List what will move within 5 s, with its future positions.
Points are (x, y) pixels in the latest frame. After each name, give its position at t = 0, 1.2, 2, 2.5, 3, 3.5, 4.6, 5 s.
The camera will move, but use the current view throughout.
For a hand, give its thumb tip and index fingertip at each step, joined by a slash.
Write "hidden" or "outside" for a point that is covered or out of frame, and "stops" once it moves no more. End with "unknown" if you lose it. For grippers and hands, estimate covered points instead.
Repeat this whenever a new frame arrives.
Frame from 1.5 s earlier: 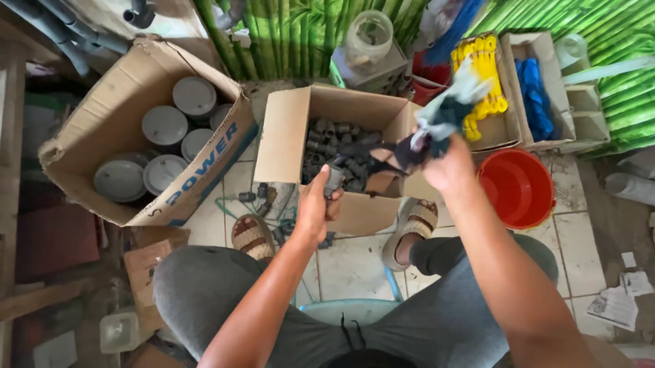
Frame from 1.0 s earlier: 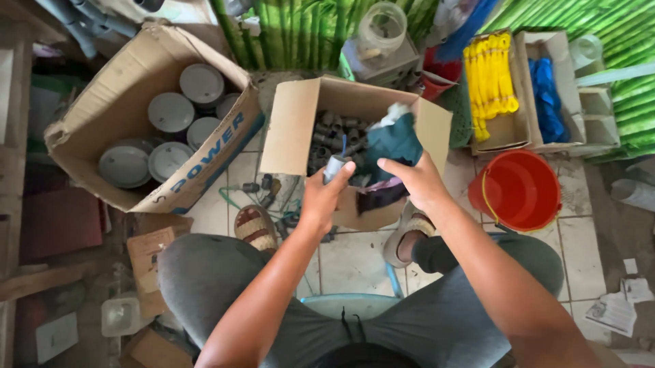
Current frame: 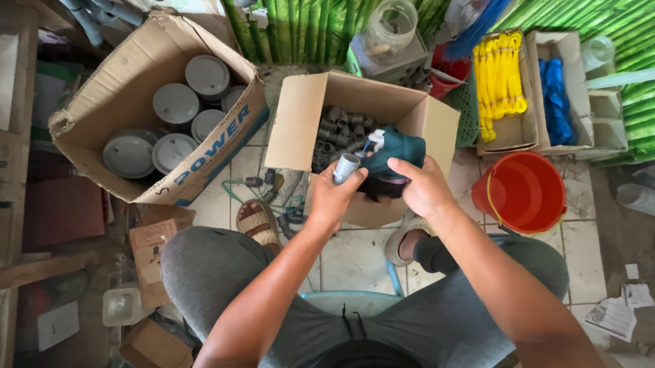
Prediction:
dark teal multicolored rag: (392, 162) (378, 186) (377, 208) (399, 176) (384, 176) (391, 202) (398, 182) (396, 171)
light gray PVC pipe fitting: (346, 168) (356, 184) (357, 191) (372, 177) (369, 179) (370, 170) stops
left hand: (366, 169)/(357, 164) (353, 174)/(351, 173) (347, 177)/(347, 176) (340, 162)/(358, 189) (360, 170)/(364, 177) (373, 177)/(372, 149) (375, 182)/(373, 169) (370, 176)/(373, 174)
right hand: (377, 161)/(381, 150) (364, 196)/(371, 154) (367, 205)/(378, 155) (386, 183)/(421, 126) (372, 192)/(389, 155) (383, 163)/(384, 163) (383, 187)/(408, 133) (386, 181)/(418, 122)

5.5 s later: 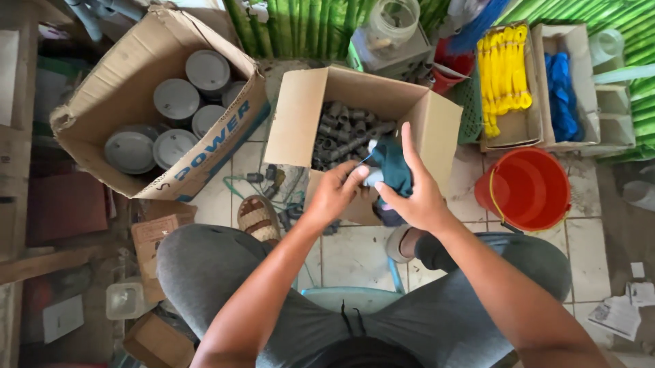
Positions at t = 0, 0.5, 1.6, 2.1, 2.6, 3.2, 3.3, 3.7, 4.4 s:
dark teal multicolored rag: (392, 172) (402, 186) (393, 189) (400, 175) (377, 169) (372, 188) (378, 199) (393, 178) (366, 181)
light gray PVC pipe fitting: (372, 177) (366, 161) (357, 162) (335, 174) (354, 176) (353, 185) (358, 188) (343, 178) (354, 192)
thin blue plastic strip: (366, 156) hidden hidden (330, 136) (335, 144) (333, 143) (332, 142) (330, 142) (362, 150)
left hand: (367, 168)/(370, 174) (361, 174)/(356, 149) (353, 164)/(351, 149) (330, 157)/(347, 166) (343, 157)/(352, 185) (348, 171)/(346, 195) (351, 172)/(347, 192) (338, 158)/(350, 174) (357, 167)/(356, 186)
right hand: (380, 183)/(407, 122) (411, 150)/(410, 139) (394, 162)/(386, 141) (390, 179)/(396, 136) (369, 190)/(380, 139) (364, 200)/(373, 137) (367, 198)/(370, 145) (400, 159)/(389, 128) (367, 189)/(352, 161)

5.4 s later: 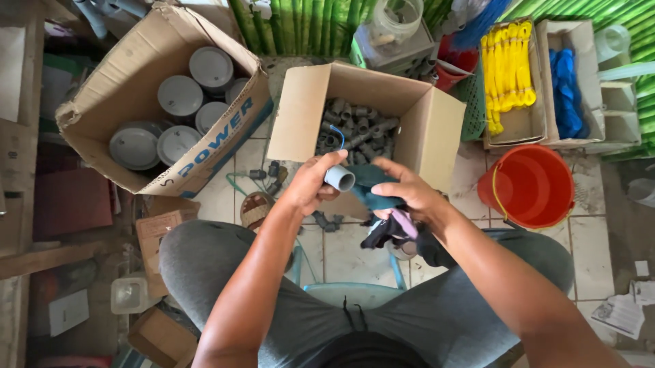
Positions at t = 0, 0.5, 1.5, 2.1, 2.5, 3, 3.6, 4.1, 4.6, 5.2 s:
dark teal multicolored rag: (383, 199) (383, 185) (375, 222) (384, 212) (376, 192) (373, 178) (370, 159) (389, 188) (394, 188) (438, 161)
light gray PVC pipe fitting: (339, 178) (342, 167) (351, 172) (367, 166) (356, 166) (353, 152) (350, 133) (367, 141) (377, 149) (353, 156)
thin blue plastic strip: (339, 134) (330, 130) (362, 161) (362, 142) (357, 132) (350, 120) (343, 106) (375, 117) hidden hidden
left hand: (344, 153)/(340, 174) (336, 145)/(337, 166) (359, 168)/(353, 160) (366, 173)/(362, 153) (352, 160)/(350, 156) (286, 143)/(298, 145) (351, 132)/(345, 152) (372, 150)/(360, 145) (373, 155)/(371, 141) (343, 138)/(344, 171)
right hand: (372, 194)/(365, 170) (378, 180)/(376, 161) (361, 189)/(354, 180) (369, 177)/(371, 167) (354, 177)/(357, 166) (295, 152)/(304, 148) (357, 156)/(359, 150) (379, 162)/(377, 156) (383, 158)/(381, 149) (421, 143)/(427, 156)

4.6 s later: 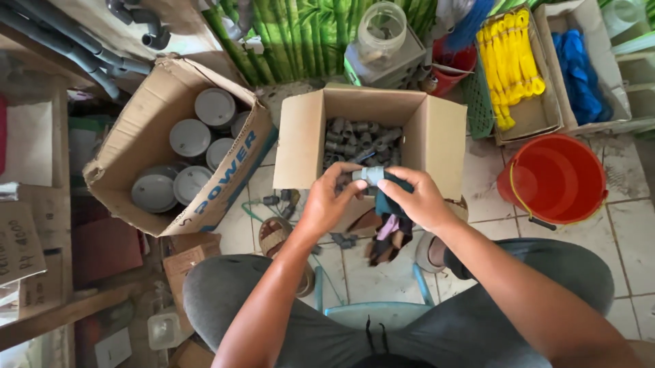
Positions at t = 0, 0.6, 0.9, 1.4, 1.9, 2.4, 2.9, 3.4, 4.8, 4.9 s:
dark teal multicolored rag: (392, 213) (431, 183) (390, 201) (416, 190) (408, 200) (400, 205) (402, 198) (404, 200) (433, 160) (427, 155)
light gray PVC pipe fitting: (369, 176) (349, 184) (362, 191) (414, 153) (403, 160) (377, 177) (374, 181) (361, 183) hidden hidden
thin blue plastic strip: hidden hidden hidden (348, 160) (354, 166) hidden hidden hidden (311, 136) (310, 128)
left hand: (366, 184)/(364, 169) (336, 168)/(342, 200) (351, 172)/(355, 200) (346, 186)/(333, 146) (342, 183)/(357, 187) (364, 200)/(366, 195) (365, 197)/(363, 185) (361, 195)/(361, 184) (304, 156)/(324, 162) (306, 157)/(325, 165)
right hand: (377, 184)/(375, 175) (410, 168)/(419, 179) (368, 204)/(362, 176) (412, 160)/(422, 153) (409, 170)/(415, 146) (381, 182)/(384, 156) (383, 192)/(386, 187) (386, 189)/(382, 186) (391, 173)/(392, 174) (389, 177)/(383, 172)

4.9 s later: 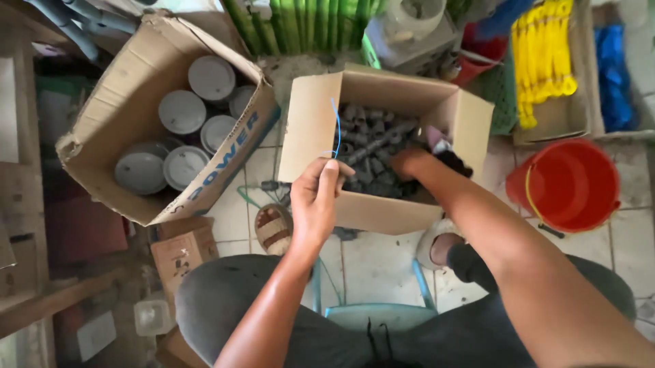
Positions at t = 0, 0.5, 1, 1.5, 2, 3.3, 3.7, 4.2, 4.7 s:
dark teal multicolored rag: (442, 151) (433, 157) (434, 176) (434, 219) (449, 187) (409, 227) (417, 196) (394, 200) (428, 234)
light gray PVC pipe fitting: hidden hidden hidden (406, 196) (402, 183) (398, 188) (374, 168) (363, 178) (368, 189)
thin blue plastic strip: (338, 128) (307, 135) (322, 143) (359, 169) (347, 180) (372, 166) (357, 162) (342, 157) hidden
left hand: (331, 162)/(352, 172) (313, 160)/(331, 172) (323, 163)/(334, 180) (388, 193)/(386, 179) (389, 178)/(386, 178) (399, 200)/(399, 178) (358, 163)/(365, 162) (364, 169)/(374, 167) (413, 219)/(411, 178)
right hand: (399, 172)/(392, 166) (396, 159)/(397, 160) (383, 175)/(381, 151) (413, 215)/(410, 172) (455, 178)/(458, 156) (422, 191)/(410, 186) (423, 224)/(428, 168) (388, 212)/(384, 181) (409, 199)/(407, 200)

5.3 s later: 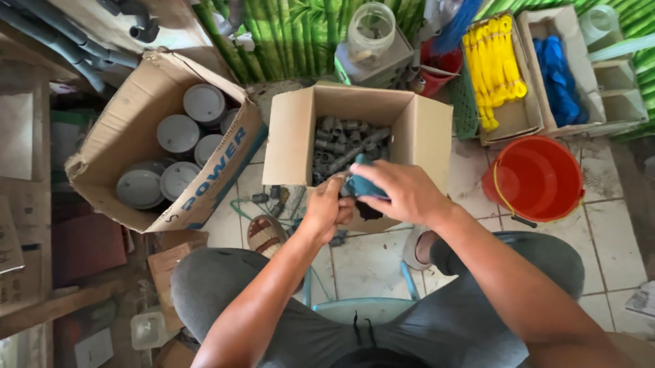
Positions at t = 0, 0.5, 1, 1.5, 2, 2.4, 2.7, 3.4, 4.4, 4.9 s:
dark teal multicolored rag: (365, 185) (374, 196) (373, 182) (393, 189) (384, 192) (382, 197) (375, 191) (364, 187) (360, 207) (376, 235)
light gray PVC pipe fitting: (345, 187) (353, 180) (351, 182) (343, 175) (343, 192) (352, 201) (345, 197) (346, 185) (352, 194) (357, 192)
left hand: (341, 176)/(356, 173) (345, 177)/(341, 166) (356, 174)/(357, 179) (328, 164)/(335, 180) (333, 165)/(358, 182) (353, 177)/(358, 176) (346, 174)/(351, 177) (336, 160)/(345, 173) (338, 177)/(337, 186) (349, 183)/(354, 169)
right hand: (363, 198)/(353, 169) (369, 167)/(352, 156) (371, 190)/(358, 170) (393, 157)/(388, 153) (377, 179)/(375, 150) (368, 197)/(366, 168) (367, 207)/(372, 185) (361, 204)/(352, 193) (364, 208)/(358, 201) (375, 201)/(368, 199)

